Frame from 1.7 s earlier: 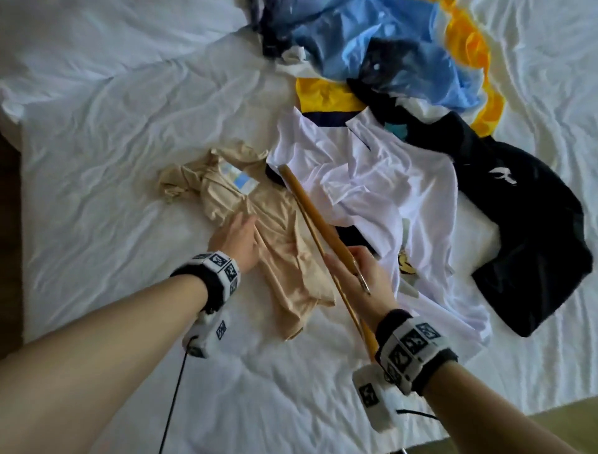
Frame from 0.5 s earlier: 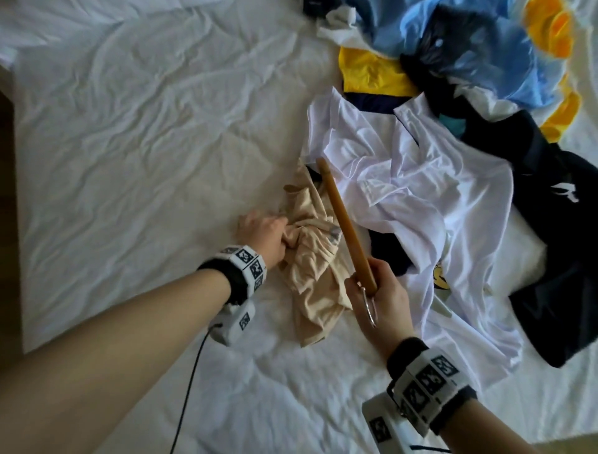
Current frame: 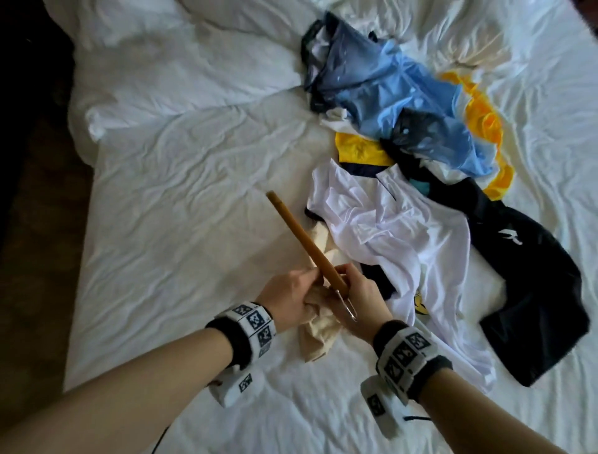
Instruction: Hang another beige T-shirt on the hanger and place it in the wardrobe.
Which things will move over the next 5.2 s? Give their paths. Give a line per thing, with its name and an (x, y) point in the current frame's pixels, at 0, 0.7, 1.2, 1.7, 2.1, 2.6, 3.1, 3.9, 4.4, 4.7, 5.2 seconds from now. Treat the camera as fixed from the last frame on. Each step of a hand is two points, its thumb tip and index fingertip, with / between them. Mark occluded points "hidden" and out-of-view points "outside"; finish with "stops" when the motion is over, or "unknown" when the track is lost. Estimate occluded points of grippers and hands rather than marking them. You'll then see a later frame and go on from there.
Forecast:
beige T-shirt: (320, 323) (500, 294) hidden hidden hidden hidden hidden hidden hidden hidden hidden
left hand: (322, 307)/(327, 280) (508, 101)/(512, 99) unknown

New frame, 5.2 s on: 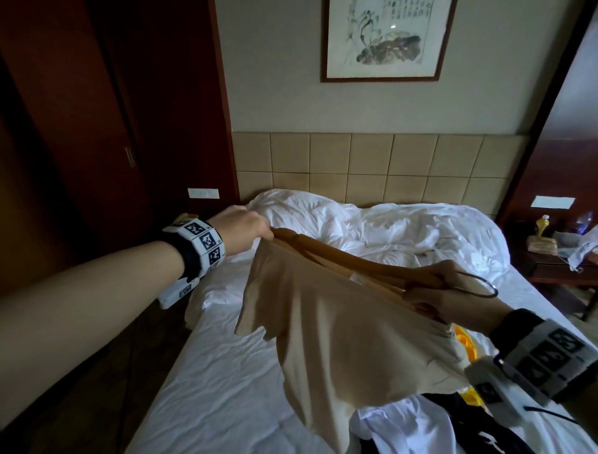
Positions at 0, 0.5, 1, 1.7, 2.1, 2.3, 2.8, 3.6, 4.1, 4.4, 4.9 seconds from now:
beige T-shirt: (341, 342) (345, 352) (355, 361) (310, 343) (216, 363) (104, 409) hidden hidden hidden hidden hidden
wooden hanger: (411, 278) (405, 297) (396, 256) (289, 213) (155, 236) outside hidden hidden hidden hidden hidden
left hand: (252, 231)/(272, 243) (274, 235)/(275, 253) (333, 269)/(344, 257) (264, 237)/(251, 231) (131, 262)/(122, 253) outside unknown
right hand: (407, 295)/(391, 290) (404, 314)/(413, 318) (379, 269)/(386, 275) (362, 281)/(369, 278) (232, 307)/(262, 308) (66, 376)/(96, 375) unknown

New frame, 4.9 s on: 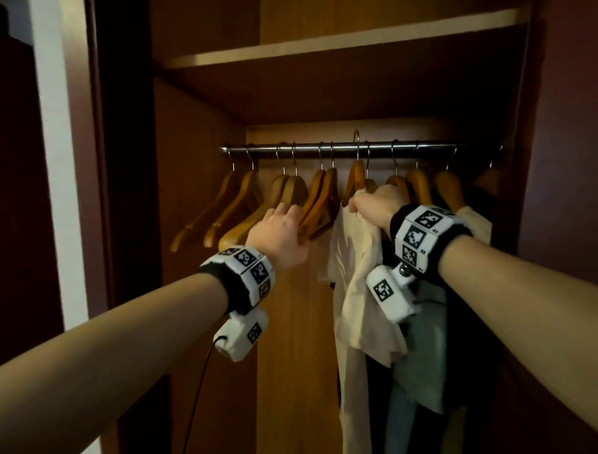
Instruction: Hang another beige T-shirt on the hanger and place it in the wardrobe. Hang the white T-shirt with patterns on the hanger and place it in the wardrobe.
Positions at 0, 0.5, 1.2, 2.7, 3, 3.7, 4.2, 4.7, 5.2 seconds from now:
beige T-shirt: (357, 300) (342, 285) (293, 314) hidden hidden hidden hidden hidden hidden
wooden hanger: (356, 180) (341, 180) hidden hidden hidden hidden hidden hidden hidden
wooden hanger: (327, 192) (326, 186) (327, 161) hidden hidden hidden hidden hidden hidden
left hand: (310, 238)/(302, 206) (315, 231)/(322, 200) (298, 239)/(295, 206) unknown
right hand: (355, 199)/(363, 203) (339, 197)/(357, 191) (296, 191)/(302, 211) unknown

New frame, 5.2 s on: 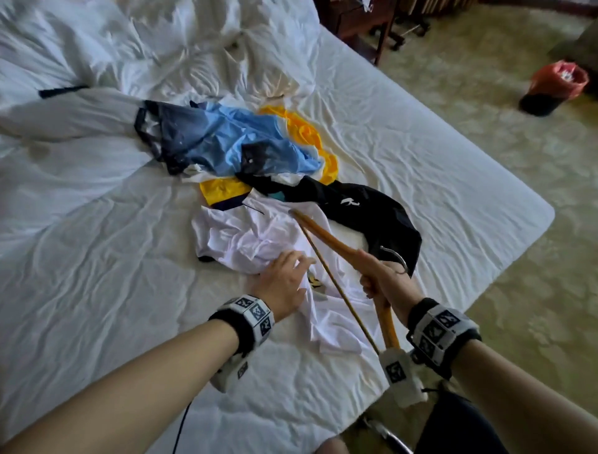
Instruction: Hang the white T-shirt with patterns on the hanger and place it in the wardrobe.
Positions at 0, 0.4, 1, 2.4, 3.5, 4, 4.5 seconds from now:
white T-shirt with cartoon tiger print: (276, 245) (275, 251) (282, 251) (230, 240) (75, 287) (127, 345) (87, 323)
wooden hanger: (364, 262) (356, 277) (372, 293) outside outside hidden hidden
left hand: (301, 285)/(312, 260) (323, 330)/(333, 320) (334, 294)/(342, 283) outside outside outside unknown
right hand: (355, 252)/(349, 269) (345, 275)/(351, 280) (363, 304)/(369, 294) outside outside unknown

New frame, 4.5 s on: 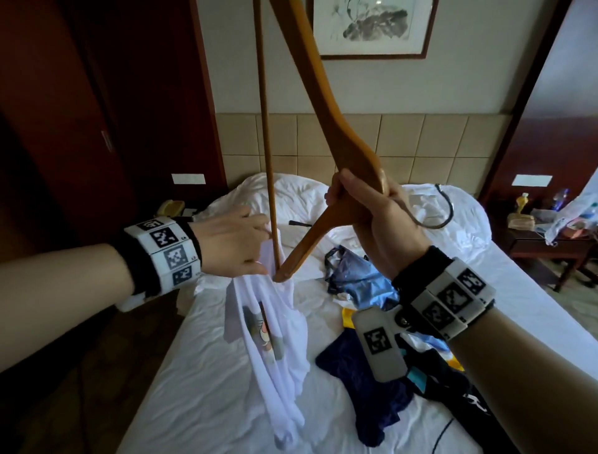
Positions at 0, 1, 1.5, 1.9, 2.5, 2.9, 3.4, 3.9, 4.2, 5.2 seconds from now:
white T-shirt with cartoon tiger print: (271, 342) (320, 352) (344, 363) (331, 347) (288, 387) outside outside hidden hidden hidden
wooden hanger: (357, 173) (368, 251) (365, 220) (345, 203) (205, 261) outside hidden hidden hidden hidden
left hand: (273, 273)/(245, 260) (290, 247)/(265, 246) (326, 248)/(324, 231) (310, 230)/(301, 221) (182, 281)/(173, 251) outside/(2, 431) unknown
right hand: (340, 177)/(339, 190) (358, 267)/(358, 270) (348, 237)/(342, 232) (398, 260)/(417, 260) (264, 331)/(285, 326) outside unknown

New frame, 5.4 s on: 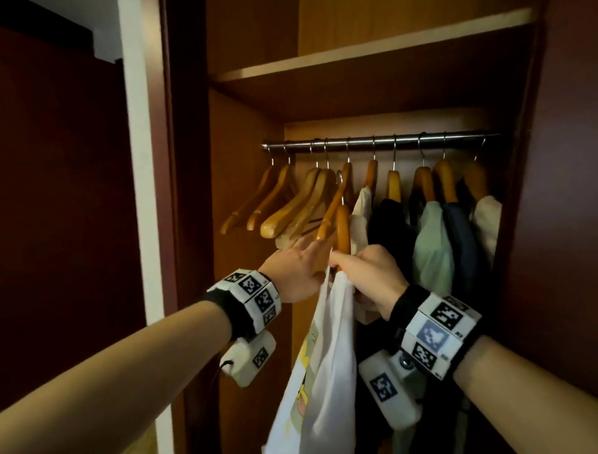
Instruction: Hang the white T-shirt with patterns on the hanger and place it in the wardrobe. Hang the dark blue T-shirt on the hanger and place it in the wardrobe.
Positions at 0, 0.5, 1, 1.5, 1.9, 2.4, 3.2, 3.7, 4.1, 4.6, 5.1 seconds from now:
white T-shirt with cartoon tiger print: (318, 374) (352, 299) (362, 268) (353, 288) (327, 339) (327, 339) hidden hidden hidden hidden hidden
wooden hanger: (343, 227) (358, 166) (360, 169) (348, 175) (346, 177) (346, 177) hidden hidden hidden hidden hidden
wooden hanger: (342, 185) (336, 183) (329, 173) (308, 168) (297, 177) (339, 240) hidden hidden hidden hidden hidden
left hand: (324, 274)/(325, 235) (338, 221)/(330, 190) (328, 210)/(330, 191) (310, 207)/(309, 182) (292, 223)/(298, 197) (348, 250)/(346, 210) unknown
right hand: (330, 257)/(337, 274) (340, 186)/(345, 194) (343, 184)/(350, 190) (328, 185)/(335, 194) (302, 193)/(307, 203) (334, 298)/(340, 305) unknown

